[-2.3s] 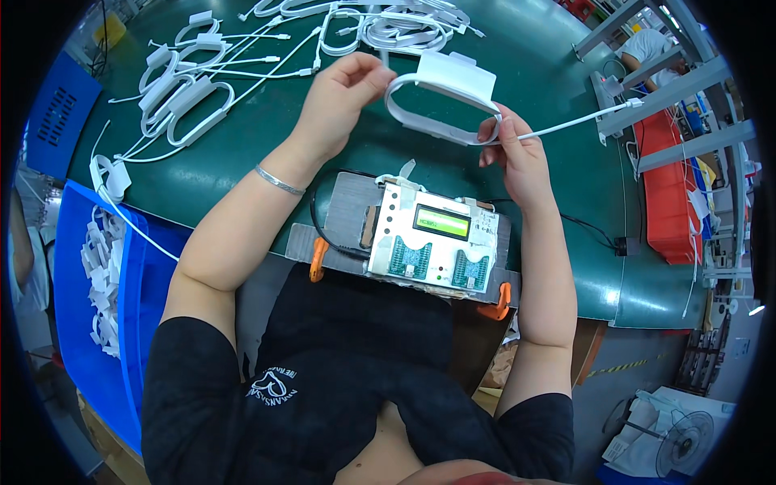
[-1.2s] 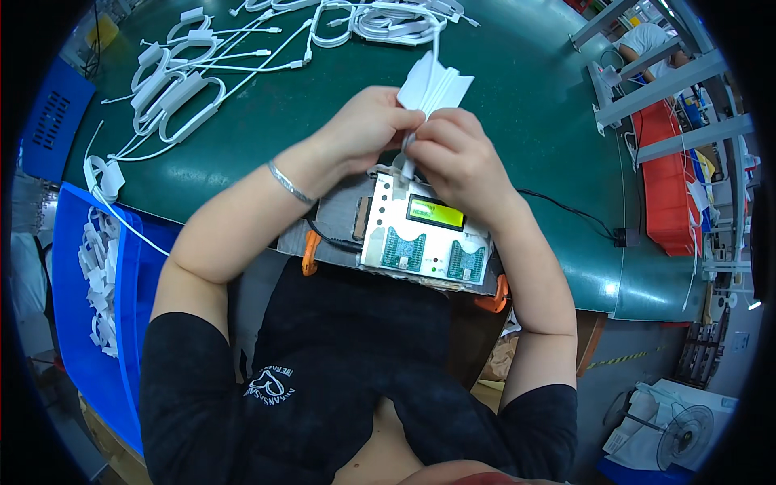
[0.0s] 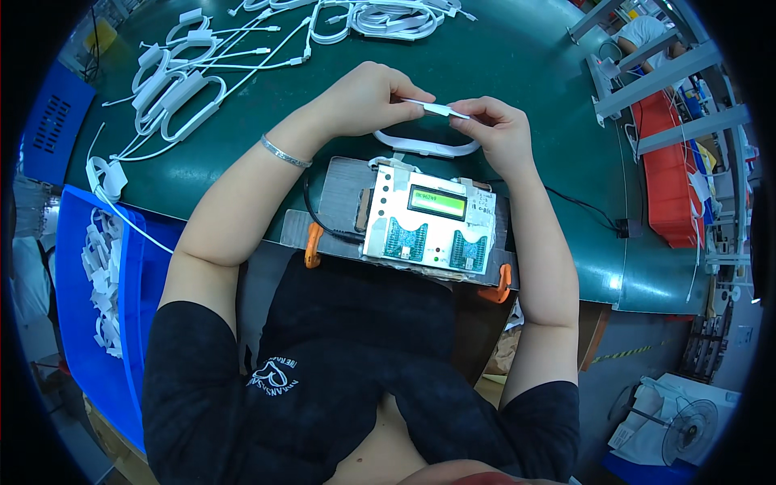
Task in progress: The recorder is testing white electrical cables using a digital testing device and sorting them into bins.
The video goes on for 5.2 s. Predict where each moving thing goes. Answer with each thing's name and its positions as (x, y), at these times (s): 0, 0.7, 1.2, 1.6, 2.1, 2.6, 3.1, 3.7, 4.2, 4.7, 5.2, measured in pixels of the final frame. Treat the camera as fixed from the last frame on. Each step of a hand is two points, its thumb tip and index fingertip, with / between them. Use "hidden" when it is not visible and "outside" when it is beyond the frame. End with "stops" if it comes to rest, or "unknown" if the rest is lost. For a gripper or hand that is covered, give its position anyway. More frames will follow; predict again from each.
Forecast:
coiled white cable with paper sleeve: (429, 129) (423, 146) (402, 38) (394, 21) stops
coiled white cable with paper sleeve: (193, 107) (193, 107) (193, 107) (193, 107) (321, 99) (411, 306) (394, 324) (371, 323) (372, 316) (372, 314) (361, 335)
left hand: (417, 102)/(428, 100) (420, 119)/(418, 114) (354, 42)/(349, 24) (170, 144)/(161, 132) (260, 170)/(248, 172) (257, 313)/(257, 305) (291, 301)/(299, 289) (388, 307)/(377, 288) (391, 290)/(383, 277) (398, 277)/(380, 264) (360, 319)/(346, 299)
right hand: (454, 118)/(455, 107) (446, 130)/(441, 123) (481, 101)/(479, 81) (459, 114)/(457, 96) (483, 146)/(446, 119) (597, 299)/(574, 274) (458, 274)/(442, 308) (476, 271)/(454, 303) (469, 273)/(446, 301) (462, 269)/(439, 294) (442, 328)/(440, 341)

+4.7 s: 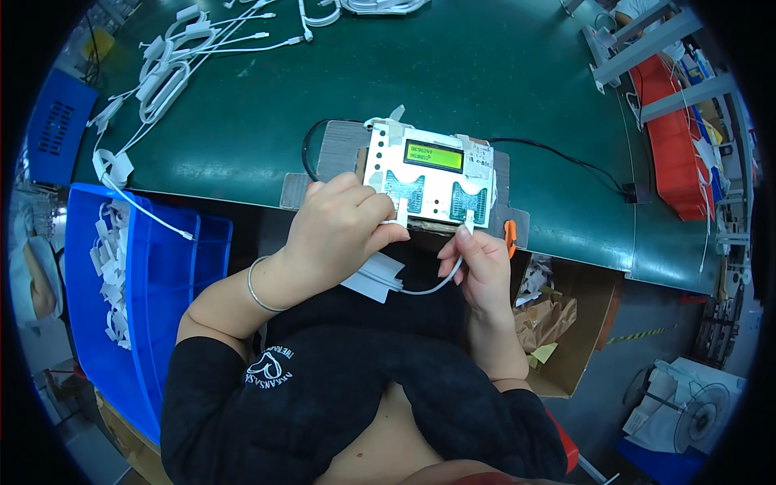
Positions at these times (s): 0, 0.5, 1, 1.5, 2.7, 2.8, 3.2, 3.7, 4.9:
coiled white cable with paper sleeve: (373, 276) (361, 297) (401, 4) (443, 47) (446, 71) (440, 59) (412, 81) (410, 89) (415, 109)
left hand: (399, 235)/(378, 221) (359, 276)/(344, 255) (366, 18)/outside (362, 27)/(368, 24) (429, 96)/(440, 91) (428, 92)/(438, 85) (391, 96)/(399, 95) (385, 103)/(395, 106) (404, 84)/(409, 82)
right hand: (465, 227)/(442, 255) (446, 288)/(445, 304) (573, 50)/(544, 31) (505, 48)/(481, 46) (470, 76)/(476, 68) (449, 97)/(440, 87) (437, 90)/(426, 66) (436, 108)/(423, 91) (437, 91)/(429, 86)

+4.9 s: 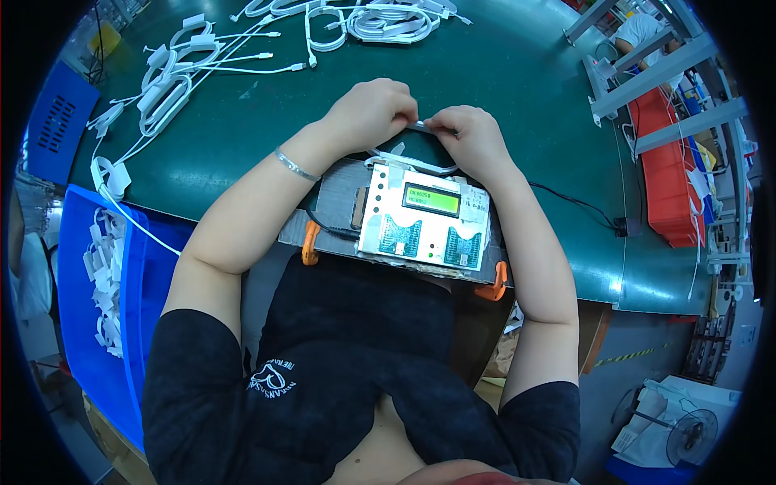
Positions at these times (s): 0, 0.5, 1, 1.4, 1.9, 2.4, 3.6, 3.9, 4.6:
coiled white cable with paper sleeve: (415, 144) (405, 58) (414, 21) stops
coiled white cable with paper sleeve: (110, 178) (110, 178) (110, 178) (94, 175) (233, 203) (249, 256) (368, 312) (368, 314) (363, 317)
left hand: (405, 119)/(409, 116) (353, 63)/(348, 39) (149, 186)/(128, 171) (122, 178)/(126, 157) (375, 223)/(414, 203) (190, 175)/(174, 162) (385, 277)/(375, 271) (385, 276)/(376, 269) (384, 265)/(376, 257)
right hand: (437, 127)/(430, 121) (462, 102)/(464, 77) (449, 120)/(448, 96) (466, 107)/(465, 86) (458, 263)/(483, 193) (492, 326)/(488, 279) (471, 262)/(445, 288) stops

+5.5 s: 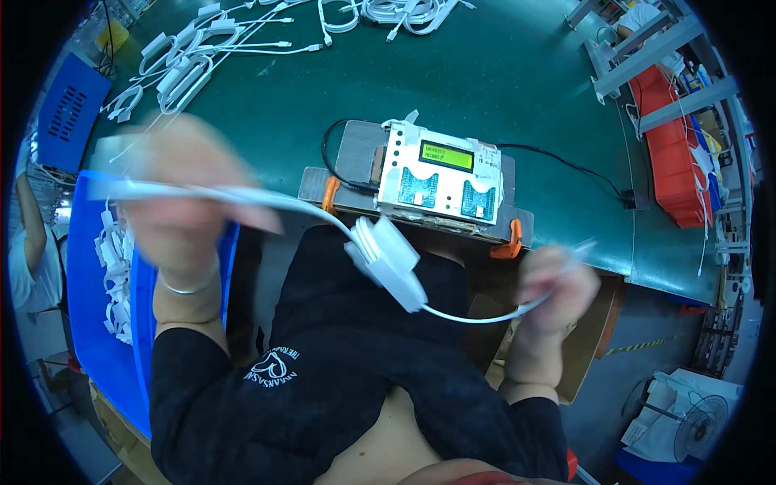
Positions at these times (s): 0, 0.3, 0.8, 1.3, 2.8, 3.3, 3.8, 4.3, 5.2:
coiled white cable with paper sleeve: (387, 262) (396, 71) (380, 107) (399, 107) (435, 79) (449, 91) (447, 79) (437, 62) (423, 92)
left hand: (198, 213)/(202, 207) (329, 93)/(355, 36) (394, 69)/(409, 71) (388, 41)/(423, 50) (396, 76)/(405, 77) (420, 117)/(430, 116) (426, 110)/(435, 108) (431, 89)/(436, 87) (404, 100)/(410, 107)
right hand: (575, 269)/(530, 281) (655, 89)/(627, 69) (469, 87)/(461, 80) (452, 104)/(438, 93) (489, 73)/(469, 75) (483, 81)/(492, 80) (479, 87)/(484, 82) (425, 130)/(414, 115) (437, 103)/(427, 80)

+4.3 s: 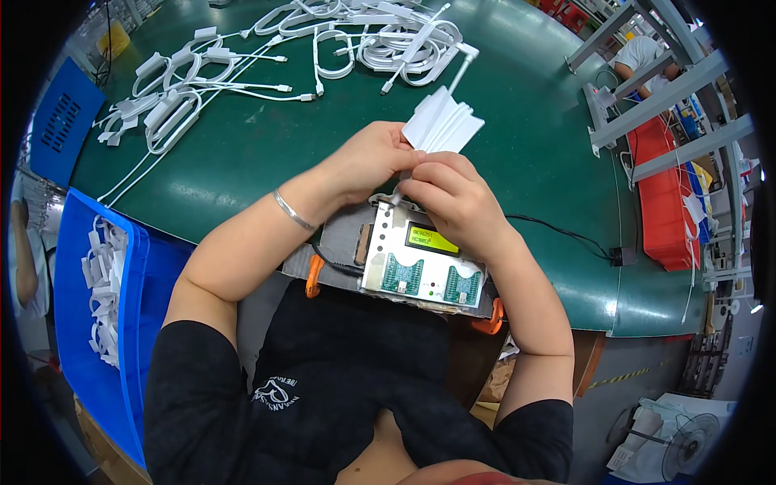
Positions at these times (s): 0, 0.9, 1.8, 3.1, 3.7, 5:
coiled white cable with paper sleeve: (439, 129) (422, 162) (420, 182) (446, 43) stops
coiled white cable with paper sleeve: (169, 115) (169, 115) (169, 115) (169, 115) (139, 123) (404, 347)
left hand: (431, 157)/(436, 152) (401, 166)/(407, 172) (417, 155)/(412, 153) (177, 140)/(163, 131) (139, 149)/(148, 165) (257, 318)/(277, 277)
right hand: (421, 202)/(410, 188) (435, 171)/(427, 147) (439, 161)/(436, 157) (461, 155)/(463, 125) (465, 188)/(454, 170) (607, 344)/(592, 297)

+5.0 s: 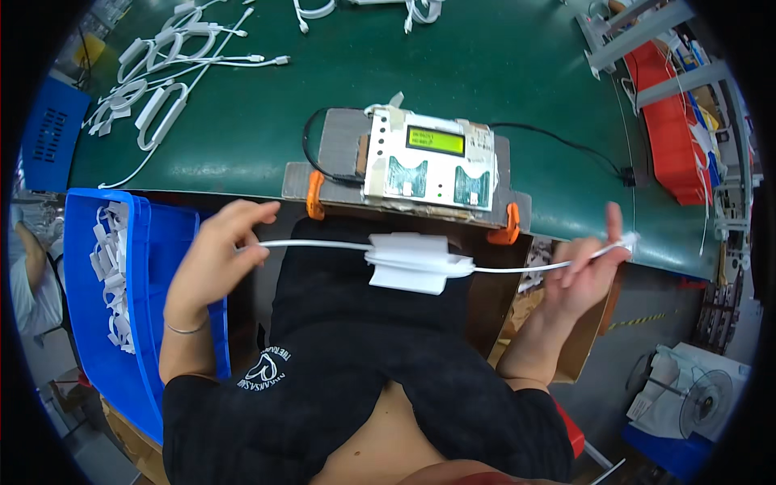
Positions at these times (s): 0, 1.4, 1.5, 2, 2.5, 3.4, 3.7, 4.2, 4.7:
coiled white cable with paper sleeve: (415, 261) (378, 269) (377, 269) (363, 280) (447, 66) (440, 23) (434, 49) (450, 68) (422, 29)
left hand: (260, 257)/(276, 210) (393, 222)/(386, 219) (394, 214)/(387, 211) (396, 221)/(386, 210) (356, 73)/(370, 2) (364, 13)/(365, 16) (392, 40)/(420, 38) (427, 97)/(438, 95) (416, 62)/(427, 54)
right hand: (630, 255)/(608, 204) (470, 211)/(450, 241) (471, 208)/(451, 238) (464, 222)/(442, 246) (664, 113)/(654, 98) (506, 42)/(487, 34) (495, 49)/(475, 43) (532, 35)/(539, 33) (423, 110)/(401, 93)

